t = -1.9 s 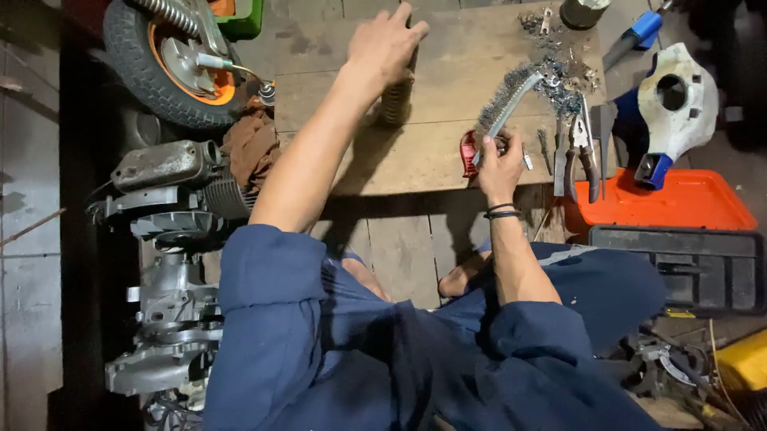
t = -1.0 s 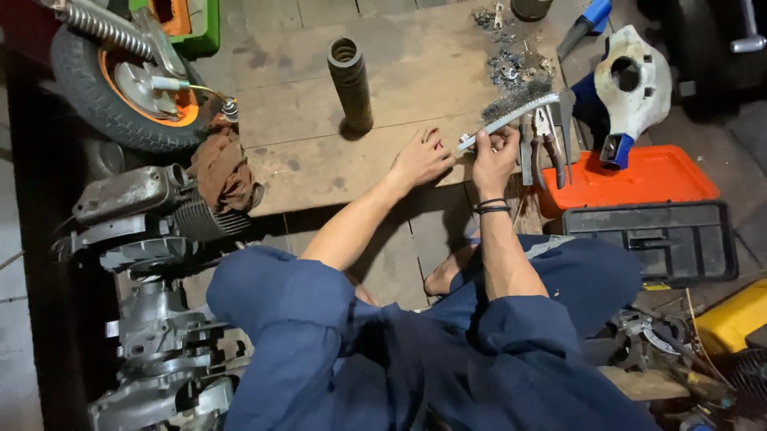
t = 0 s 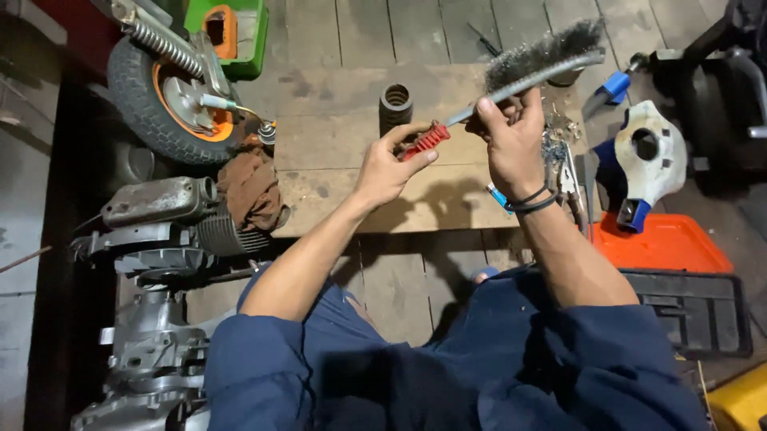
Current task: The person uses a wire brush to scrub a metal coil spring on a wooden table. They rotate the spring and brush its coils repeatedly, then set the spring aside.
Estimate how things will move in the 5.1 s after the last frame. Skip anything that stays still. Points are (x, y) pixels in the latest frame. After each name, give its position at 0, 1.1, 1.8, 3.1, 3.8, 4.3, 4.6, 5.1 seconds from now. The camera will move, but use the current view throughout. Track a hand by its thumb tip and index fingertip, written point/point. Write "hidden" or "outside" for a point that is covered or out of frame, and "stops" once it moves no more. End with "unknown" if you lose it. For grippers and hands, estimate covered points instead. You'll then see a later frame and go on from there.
wire brush with metal shaft: (533, 72) (508, 85) (498, 101) (503, 113) (504, 111) (467, 132) (483, 122) (493, 112)
red plastic brush handle: (425, 141) (421, 149) (418, 153) (416, 164) (420, 165) (452, 166) (442, 171) (424, 161)
left hand: (435, 153)/(431, 127) (440, 164)/(431, 131) (432, 173)/(426, 137) (424, 180)/(418, 151) (427, 183)/(421, 153) (388, 145)/(377, 123) (400, 159)/(395, 141) (415, 175)/(413, 169)
right hand: (481, 99)/(497, 97) (456, 124)/(472, 107) (515, 97)/(510, 104) (520, 103)/(515, 113) (520, 105)/(519, 119) (468, 138)/(484, 149) (486, 126)/(489, 136) (505, 106)/(502, 119)

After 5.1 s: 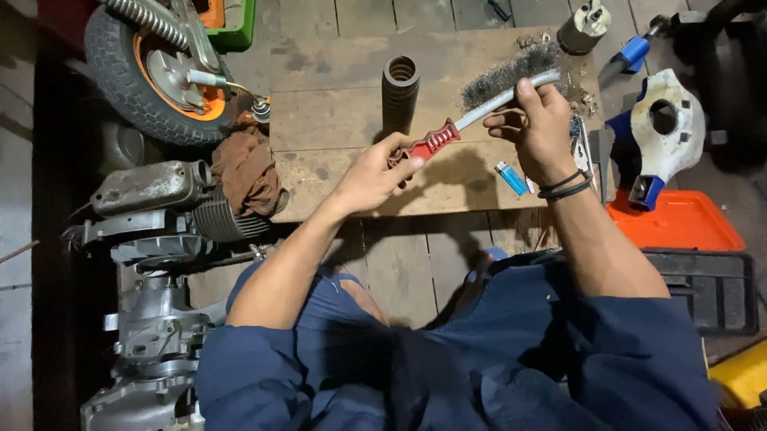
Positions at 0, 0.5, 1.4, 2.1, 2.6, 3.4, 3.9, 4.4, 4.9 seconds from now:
metal coil spring: (399, 98) (399, 98) (399, 98) (401, 104) (390, 108) (344, 120) (335, 141) (363, 161) (406, 141)
wire brush with metal shaft: (508, 86) (508, 64) (495, 37) (471, 43) (472, 43) (465, 54) (466, 63) (423, 98) (467, 107)
red plastic brush handle: (431, 142) (437, 130) (491, 133) (508, 121) (510, 115) (503, 115) (492, 123) hidden hidden
left hand: (422, 158)/(419, 150) (429, 147)/(429, 143) (407, 100)/(382, 70) (416, 99)/(397, 52) (397, 101)/(377, 62) (330, 106)/(294, 82) (306, 130)/(292, 129) (344, 185)/(337, 164) (405, 162)/(391, 143)
right hand: (521, 80)/(517, 93) (489, 95)/(478, 103) (490, 103)/(487, 98) (498, 105)/(502, 96) (500, 110)/(503, 68) (490, 108)/(492, 83) (478, 117)/(486, 79) (445, 138)/(445, 104) (493, 157)/(484, 113)

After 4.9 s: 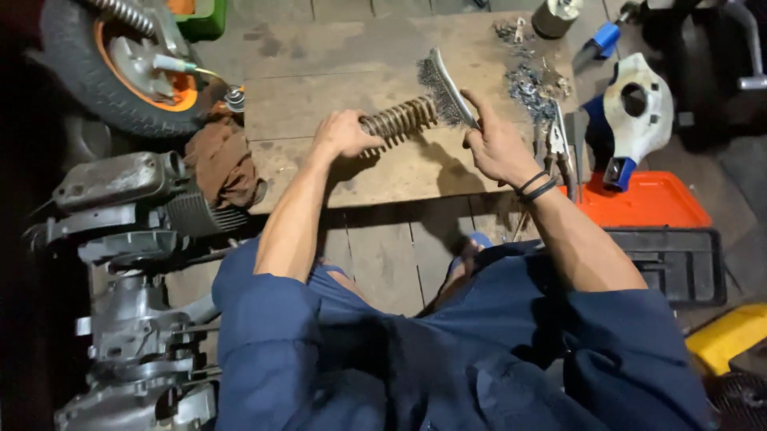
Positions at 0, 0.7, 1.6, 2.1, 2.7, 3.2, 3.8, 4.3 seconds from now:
metal coil spring: (386, 125) (401, 120) (392, 120) (391, 119) (395, 109) (394, 107) (395, 128) (403, 120)
wire brush with metal shaft: (446, 87) (449, 78) (447, 81) (430, 92) (392, 107) (447, 103) (434, 90) (384, 96)
red plastic brush handle: hidden (486, 163) (481, 159) hidden hidden hidden (447, 166) hidden
left hand: (386, 146)/(372, 128) (390, 155)/(379, 114) (383, 148)/(368, 113) (376, 138)/(367, 112) (372, 138)/(360, 107) (381, 135)/(363, 108) (389, 156)/(372, 126) (387, 151)/(371, 125)
right hand: (473, 137)/(462, 93) (473, 120)/(466, 90) (470, 120)/(467, 89) (447, 138)/(443, 99) (412, 145)/(401, 112) (456, 135)/(457, 123) (437, 116)/(441, 109) (399, 132)/(396, 107)

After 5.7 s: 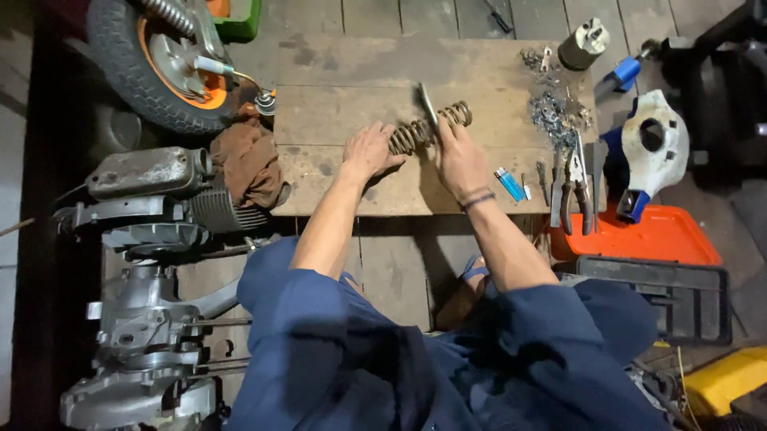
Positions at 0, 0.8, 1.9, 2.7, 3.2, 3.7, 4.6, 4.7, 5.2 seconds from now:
wire brush with metal shaft: (427, 107) (427, 139) (428, 149) (448, 130) (420, 134) (412, 120) (416, 96) (404, 90) (406, 88)
right hand: (436, 142)/(436, 118) (436, 172)/(436, 145) (434, 181)/(439, 160) (450, 161)/(455, 141) (430, 168)/(428, 142) (423, 153)/(423, 129) (423, 134)/(426, 110) (414, 125)/(417, 103) (417, 125)/(417, 100)

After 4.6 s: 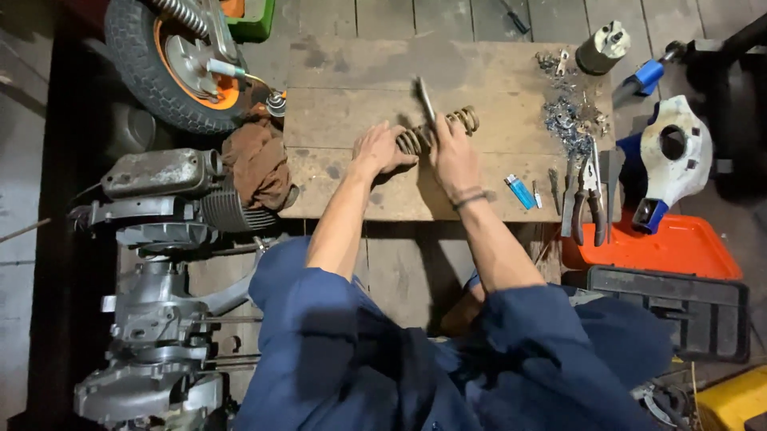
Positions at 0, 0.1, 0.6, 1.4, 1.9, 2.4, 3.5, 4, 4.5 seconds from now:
wire brush with metal shaft: (424, 99) (413, 94) (415, 92) (435, 158) (437, 158) (435, 154) (488, 143) (494, 139) (462, 130)
right hand: (431, 138)/(435, 114) (422, 129)/(425, 107) (425, 129)/(426, 104) (447, 192)/(448, 170) (450, 193)/(451, 168) (448, 189)/(448, 165) (488, 164)/(495, 156) (492, 157)/(499, 152) (469, 141)/(470, 137)

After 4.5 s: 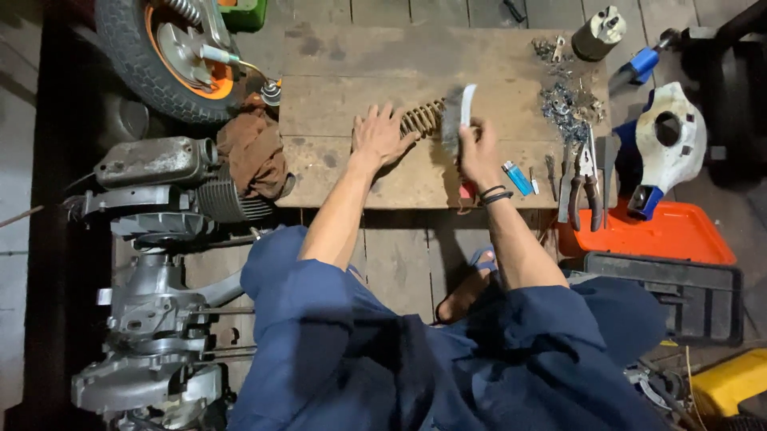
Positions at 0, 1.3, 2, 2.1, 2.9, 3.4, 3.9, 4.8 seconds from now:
metal coil spring: (422, 119) (414, 132) (411, 131) (411, 129) (416, 128) (407, 136) (414, 134) (418, 133)
wire brush with metal shaft: (459, 114) (431, 95) (411, 86) (406, 96) (433, 121) (411, 89) (419, 108) (424, 141)
left hand: (415, 132)/(403, 113) (413, 157)/(396, 120) (410, 156)/(390, 135) (407, 155)/(390, 134) (406, 153)/(391, 125) (408, 162)/(388, 134) stops
right hand: (466, 124)/(467, 121) (437, 122)/(441, 106) (419, 110)/(421, 91) (415, 124)/(418, 103) (440, 146)/(443, 138) (419, 115)/(420, 99) (429, 134)/(430, 117) (439, 165)/(440, 150)

